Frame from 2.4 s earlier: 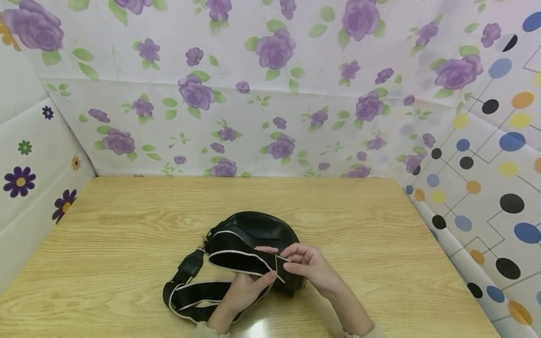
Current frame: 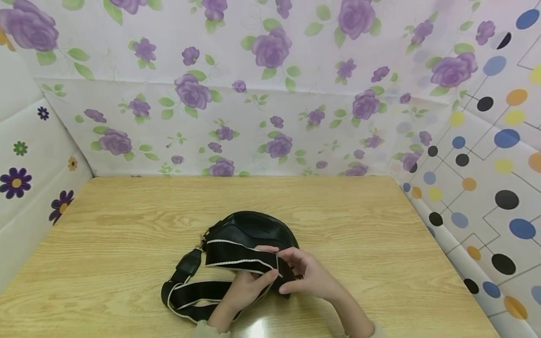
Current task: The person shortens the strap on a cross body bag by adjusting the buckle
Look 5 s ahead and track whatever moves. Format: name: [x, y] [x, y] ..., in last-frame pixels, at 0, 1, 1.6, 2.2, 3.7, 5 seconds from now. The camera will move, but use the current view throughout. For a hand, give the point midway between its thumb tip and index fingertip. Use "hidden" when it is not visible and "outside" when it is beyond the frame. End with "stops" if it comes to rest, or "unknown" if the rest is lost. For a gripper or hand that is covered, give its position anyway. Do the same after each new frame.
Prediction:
left hand: [275, 256] [275, 256] [274, 257] [274, 257] [273, 258] [279, 271]

